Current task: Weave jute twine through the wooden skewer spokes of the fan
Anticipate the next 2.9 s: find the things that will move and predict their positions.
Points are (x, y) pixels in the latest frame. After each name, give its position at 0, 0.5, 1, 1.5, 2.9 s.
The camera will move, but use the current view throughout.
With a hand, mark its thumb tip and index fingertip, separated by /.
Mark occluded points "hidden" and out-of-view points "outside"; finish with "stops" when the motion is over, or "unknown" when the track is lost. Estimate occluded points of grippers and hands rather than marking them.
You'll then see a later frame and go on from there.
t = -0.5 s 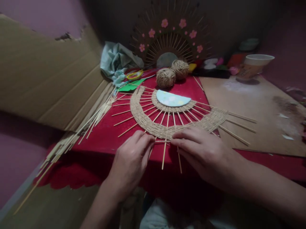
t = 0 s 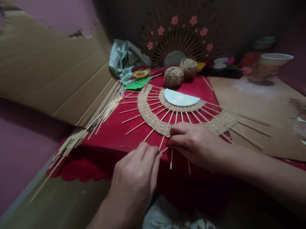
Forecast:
left hand: (160, 155)/(161, 157) (159, 165)/(159, 164) (149, 169)/(160, 158) (145, 137)/(149, 139) (148, 131)/(151, 132)
right hand: (171, 143)/(173, 148) (170, 142)/(168, 145) (171, 143)/(168, 145) (175, 143)/(166, 139) (159, 133)/(155, 134)

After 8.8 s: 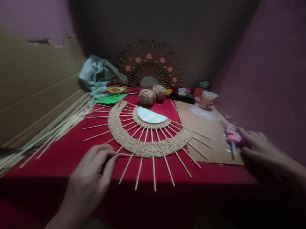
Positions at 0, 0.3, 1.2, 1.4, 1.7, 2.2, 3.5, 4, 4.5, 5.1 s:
left hand: (117, 156)/(119, 155) (113, 156)/(118, 160) (116, 149)/(119, 151) (117, 148)/(119, 151) (116, 148)/(120, 150) (116, 151)/(122, 150) (119, 157)/(125, 149) (120, 155)/(124, 140) (122, 155)/(126, 141) (104, 148)/(100, 153)
right hand: (243, 143)/(238, 131) (193, 150)/(182, 141) (131, 147)/(123, 150) (132, 148)/(122, 152) (131, 150)/(120, 155) (131, 149)/(123, 152) (135, 148)/(132, 151) (154, 134)/(146, 133) (169, 138)/(161, 137) (173, 126)/(173, 129)

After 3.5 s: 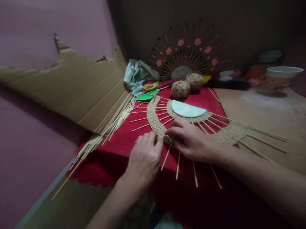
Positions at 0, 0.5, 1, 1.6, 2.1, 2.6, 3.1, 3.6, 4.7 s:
woven jute and skewer fan: (187, 125) (187, 125) (187, 125) (185, 124) (185, 123) (183, 124) (180, 126) (182, 126) (183, 128)
left hand: (158, 145)/(162, 139) (159, 144)/(161, 131) (161, 144)/(163, 132) (147, 137)/(143, 140) (141, 135)/(143, 145) (158, 102)/(162, 99) (150, 96)/(154, 92) (144, 97)/(147, 94) (149, 102)/(150, 100)
right hand: (173, 139)/(169, 142) (192, 126)/(182, 125) (209, 131)/(199, 130) (215, 118)/(215, 122) (220, 117)/(212, 122) (227, 112)/(219, 107) (188, 106)/(192, 104) (186, 105)/(189, 108) (194, 126)/(189, 103)

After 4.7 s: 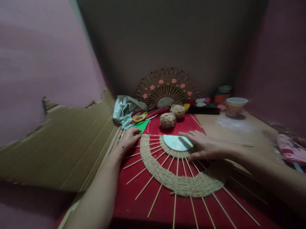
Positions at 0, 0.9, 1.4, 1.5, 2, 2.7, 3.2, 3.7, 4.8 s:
ball of jute twine: (168, 121) (168, 121) (168, 121) (168, 121) (168, 121) (167, 120) (166, 118) (164, 119) (169, 129)
left hand: (141, 135)/(142, 133) (138, 135)/(141, 135) (138, 133)/(143, 131) (142, 132)/(144, 131) (144, 130)/(142, 137) (142, 130)/(144, 133) (142, 131)/(143, 133) (149, 127)/(149, 123) (148, 124)/(147, 127)
right hand: (189, 159)/(179, 135) (206, 133)/(197, 130) (205, 130)/(197, 128) (204, 130)/(198, 127) (187, 123)/(193, 125) (174, 122)/(169, 114) (168, 125)/(162, 114) (168, 118)/(163, 114) (170, 135)/(166, 118)

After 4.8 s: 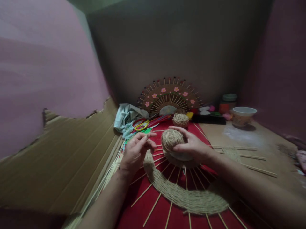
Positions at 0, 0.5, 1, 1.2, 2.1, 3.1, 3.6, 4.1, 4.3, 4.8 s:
ball of jute twine: (172, 141) (182, 132) (199, 123) (206, 120) (190, 157) (185, 128) (199, 124) (175, 122) (167, 121) (167, 121)
left hand: (150, 136)/(149, 139) (129, 134)/(130, 132) (119, 132)/(119, 129) (118, 131)/(118, 133) (131, 133)/(136, 128) (146, 157)/(146, 159) (101, 129)/(99, 133) (105, 131)/(103, 134) (115, 133)/(116, 134) (131, 132)/(131, 135)
right hand: (174, 149)/(169, 129) (190, 120)/(179, 127) unknown

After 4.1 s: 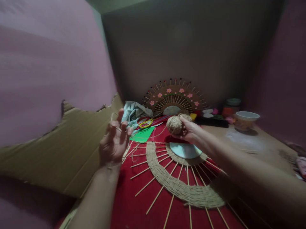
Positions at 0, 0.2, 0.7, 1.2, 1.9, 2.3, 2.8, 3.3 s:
ball of jute twine: (178, 121) (170, 120) stops
left hand: (117, 124)/(116, 126) (126, 126)/(127, 127) (139, 127)/(140, 129) (137, 125)/(137, 128) (140, 133)/(137, 128) (196, 164)/(195, 159) (195, 164)/(193, 167) (198, 170)/(196, 171)

